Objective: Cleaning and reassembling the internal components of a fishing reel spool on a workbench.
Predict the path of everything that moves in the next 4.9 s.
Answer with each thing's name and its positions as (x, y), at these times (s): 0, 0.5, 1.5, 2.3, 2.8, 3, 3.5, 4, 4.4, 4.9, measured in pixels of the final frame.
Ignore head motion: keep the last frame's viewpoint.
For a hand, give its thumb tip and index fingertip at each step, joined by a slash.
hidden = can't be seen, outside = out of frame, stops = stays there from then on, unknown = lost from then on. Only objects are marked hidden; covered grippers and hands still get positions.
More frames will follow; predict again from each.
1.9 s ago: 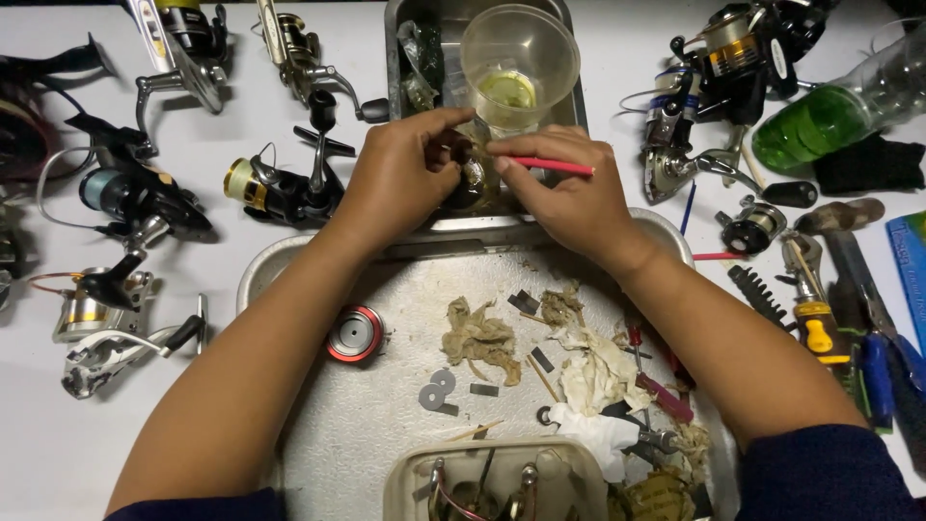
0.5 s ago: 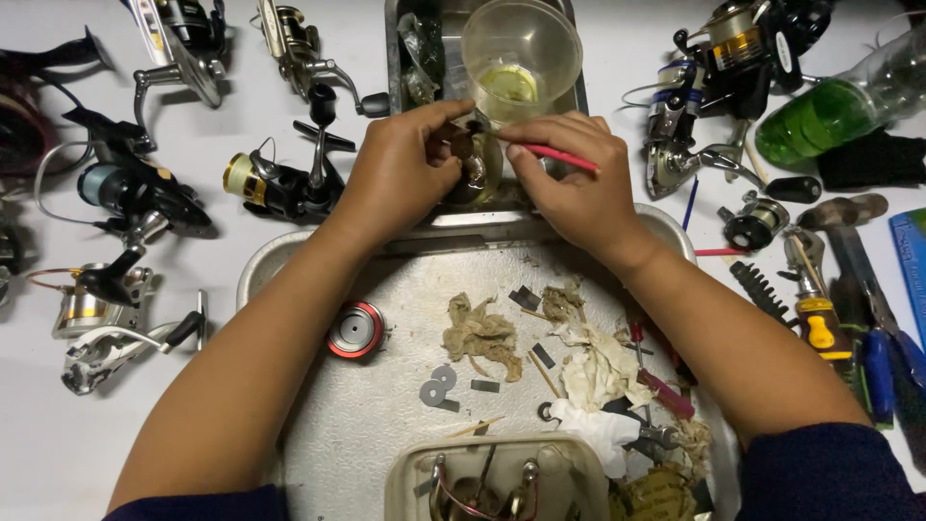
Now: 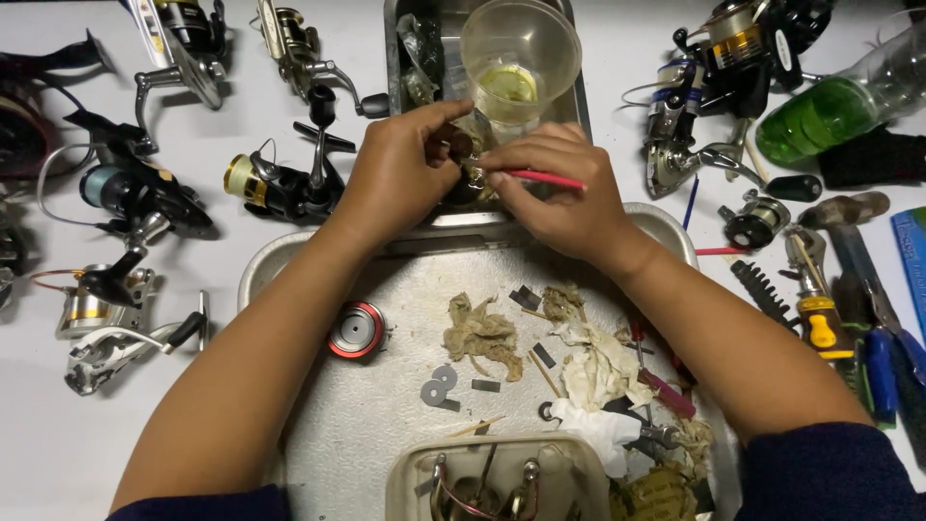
red-handled small brush: (530, 174) (536, 143) (528, 170) (533, 149) (521, 164) (523, 171) (517, 162) (521, 155) (529, 150) (522, 167)
right hand: (490, 171)/(482, 164) (510, 150)/(503, 141) (488, 166)/(481, 158) (503, 154)/(496, 143) (495, 167)/(489, 155) (486, 174)/(480, 159) (494, 165)/(488, 156) (497, 158)/(491, 146) (501, 154)/(492, 138) (490, 168)/(484, 150)

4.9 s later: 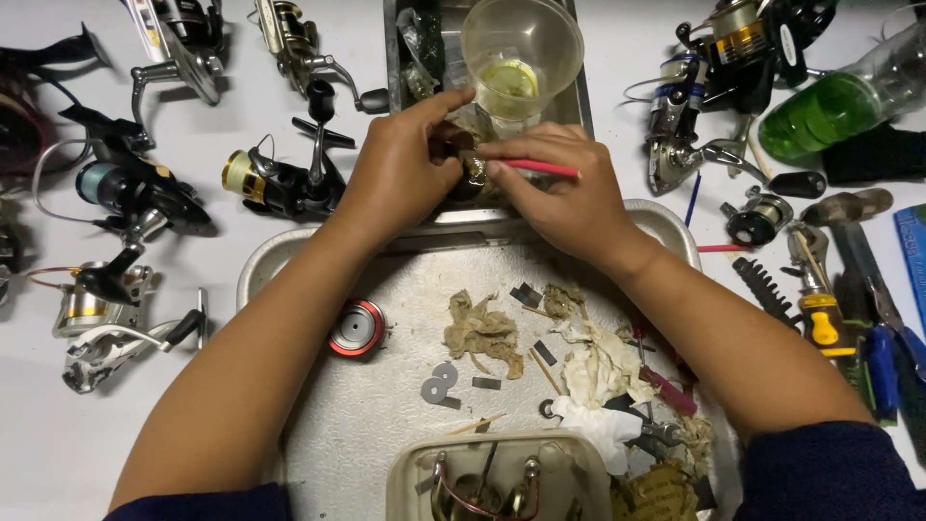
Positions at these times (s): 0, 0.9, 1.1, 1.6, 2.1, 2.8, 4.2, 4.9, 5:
red-handled small brush: (524, 164) (524, 169) (527, 153) (526, 166) (531, 161) (571, 105) (559, 184) stops
left hand: (455, 163)/(471, 88) (456, 164)/(470, 89) (456, 163)/(469, 89) (454, 161)/(469, 89) (456, 162)/(472, 90) (455, 163)/(472, 93) (468, 140)/(478, 119) stops
right hand: (492, 164)/(485, 146) (494, 164)/(488, 149) (497, 158)/(492, 145) (492, 164)/(487, 151) (493, 158)/(488, 148) (545, 110)/(533, 101) (599, 214)/(590, 202) (483, 350)/(487, 329) (489, 334)/(491, 326)

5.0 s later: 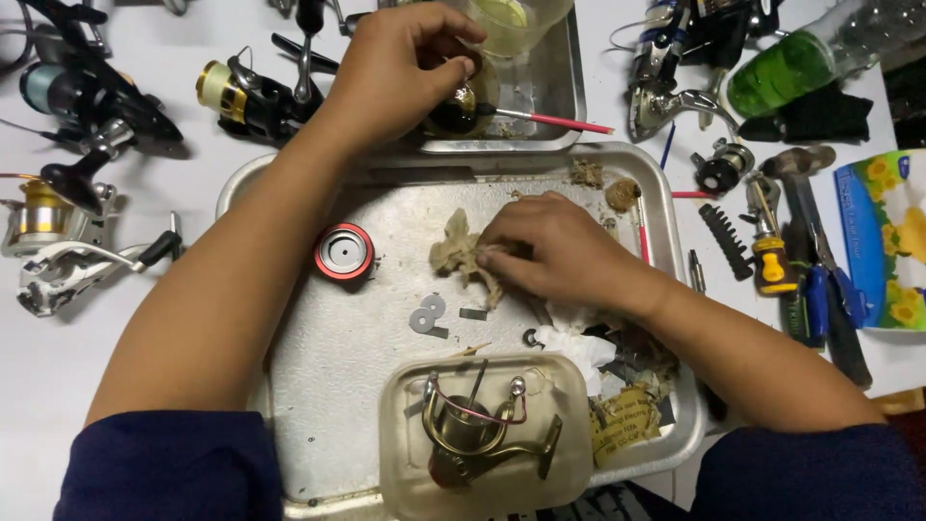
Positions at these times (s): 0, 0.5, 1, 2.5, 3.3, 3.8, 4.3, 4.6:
large brown-stained crumpled tissue: (463, 255) (528, 201) (526, 215) (597, 202) (481, 320) stops
off-white crumpled tissue: (574, 313) (574, 313) (574, 313) (574, 313) (633, 227) (553, 115) (546, 132) (539, 122)
left hand: (472, 64)/(481, 46) (476, 79)/(495, 73) (474, 64)/(490, 55) (465, 50)/(482, 44) (471, 48)/(485, 35) (516, 78)/(521, 48) (531, 114)/(543, 89) (520, 104)/(531, 52)
right hand: (481, 260)/(483, 255) (556, 180)/(537, 179) (541, 200)/(541, 218) (622, 189)/(605, 166) (652, 227)/(652, 219) (567, 108)/(559, 89) (561, 114)/(547, 91) (558, 114)/(552, 83)

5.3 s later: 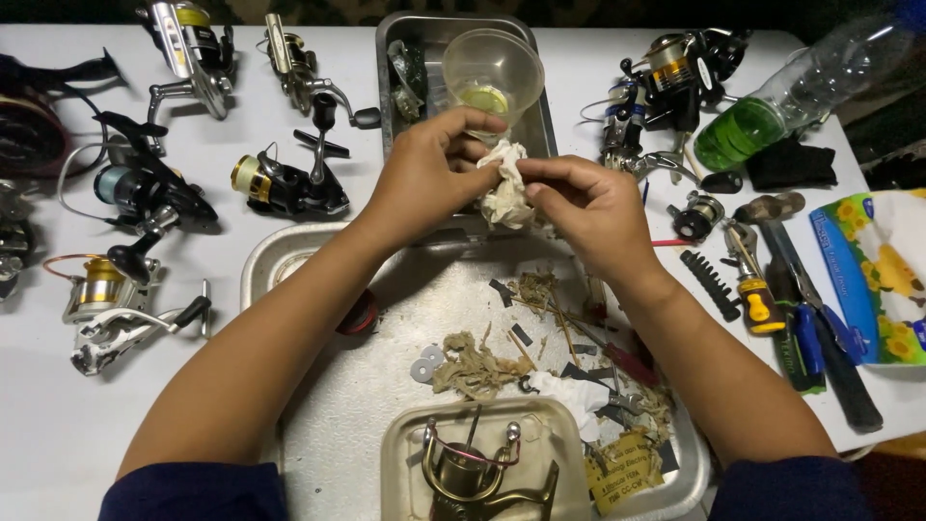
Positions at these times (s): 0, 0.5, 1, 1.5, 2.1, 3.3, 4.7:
off-white crumpled tissue: (505, 187) (505, 187) (511, 199) (520, 200) (510, 200) (512, 201) (538, 182)
left hand: (498, 171)/(504, 126) (497, 193)/(518, 127) (504, 195)/(513, 195) (510, 207)/(513, 206) (502, 192)/(508, 191) (507, 202)/(520, 195) (422, 81)/(434, 20)
right hand: (525, 195)/(518, 167) (527, 190)/(531, 160) (518, 196)/(517, 194) (517, 197)/(519, 203) (512, 199)/(512, 207) (511, 213)/(513, 227) (542, 182)/(535, 164)

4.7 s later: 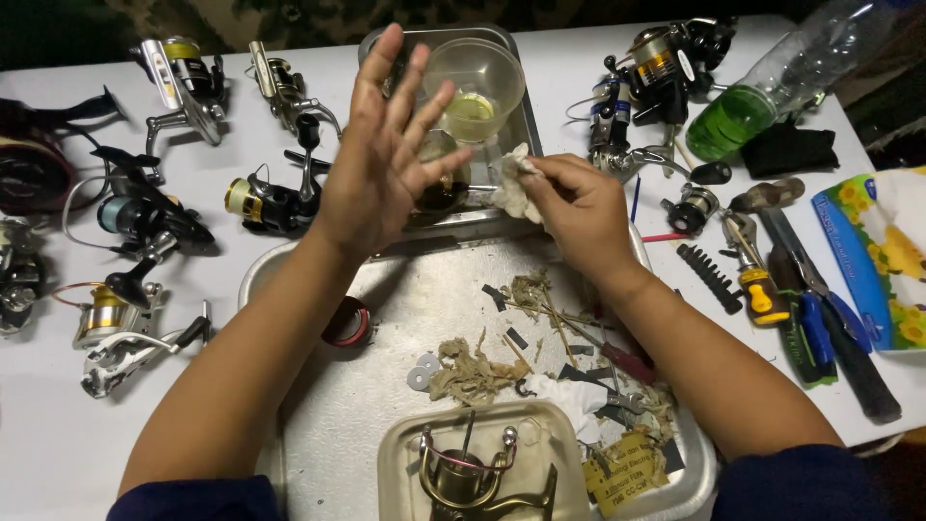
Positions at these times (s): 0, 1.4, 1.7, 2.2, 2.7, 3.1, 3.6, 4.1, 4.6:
off-white crumpled tissue: (517, 185) (486, 195) (502, 193) (515, 152) (585, 143) (520, 184) (564, 177) (491, 188) (510, 190)
left hand: (383, 97)/(397, 36) (472, 200)/(442, 77) (442, 166)/(415, 57) (505, 229)/(525, 193) (503, 259)/(548, 206) (496, 244)/(534, 236) (498, 242)/(526, 233) (488, 184)/(488, 175) (496, 203)/(486, 198)
right hand: (521, 185)/(515, 168) (520, 201)/(498, 181) (525, 196)/(503, 179) (538, 176)/(515, 156) (592, 154)/(576, 138) (546, 206)/(522, 184) (579, 179)/(558, 161) (506, 179)/(498, 126) (509, 181)/(491, 157)

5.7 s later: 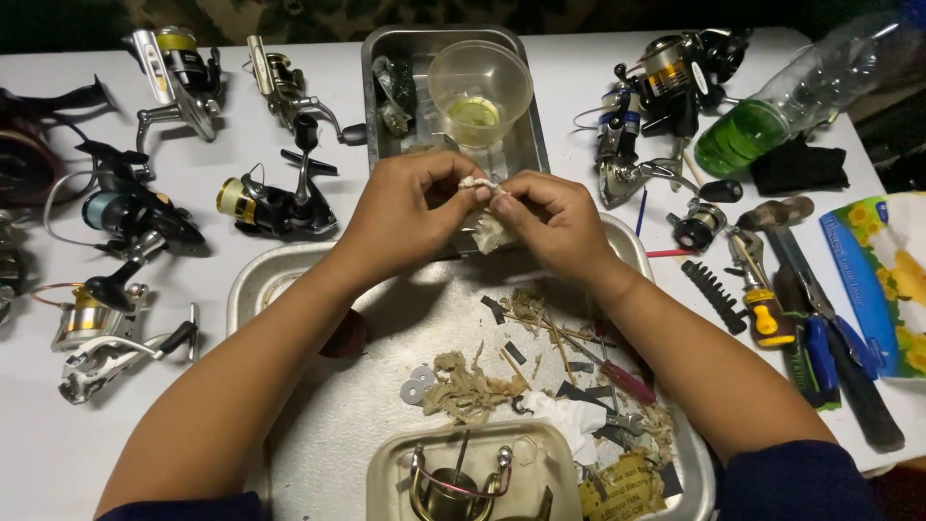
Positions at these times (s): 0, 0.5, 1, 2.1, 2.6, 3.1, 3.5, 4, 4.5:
left hand: (481, 197)/(489, 190) (473, 206)/(477, 203) (477, 219)/(469, 219) (475, 201)/(472, 202) (475, 199)/(474, 205) (480, 205)/(479, 207) (482, 208)/(486, 200) (477, 203)/(482, 204) (478, 211)/(475, 212)
right hand: (491, 201)/(487, 211) (489, 200)/(488, 197) (488, 202)/(488, 204) (489, 204)/(491, 214) (486, 212)/(491, 230) (481, 224)/(494, 240) (480, 226)/(490, 246) (490, 214)/(501, 247) (492, 206)/(495, 217)

